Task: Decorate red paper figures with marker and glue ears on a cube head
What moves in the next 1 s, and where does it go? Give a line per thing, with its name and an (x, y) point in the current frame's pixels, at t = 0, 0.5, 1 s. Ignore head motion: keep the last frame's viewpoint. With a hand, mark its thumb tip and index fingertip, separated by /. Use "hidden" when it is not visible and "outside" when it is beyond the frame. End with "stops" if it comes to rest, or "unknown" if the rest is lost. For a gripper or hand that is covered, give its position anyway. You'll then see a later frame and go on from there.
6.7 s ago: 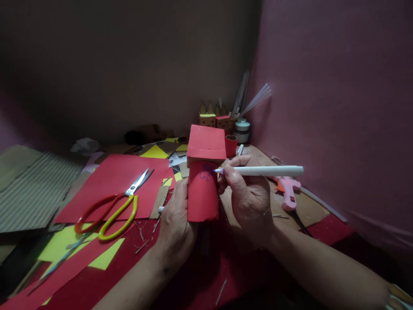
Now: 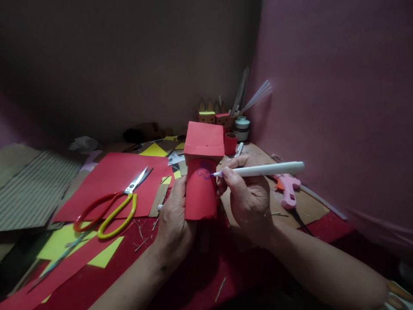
white marker with purple tip: (258, 171) (258, 176) (255, 179)
right hand: (222, 168)/(225, 175) (220, 171)/(224, 178) (215, 174)/(219, 173)

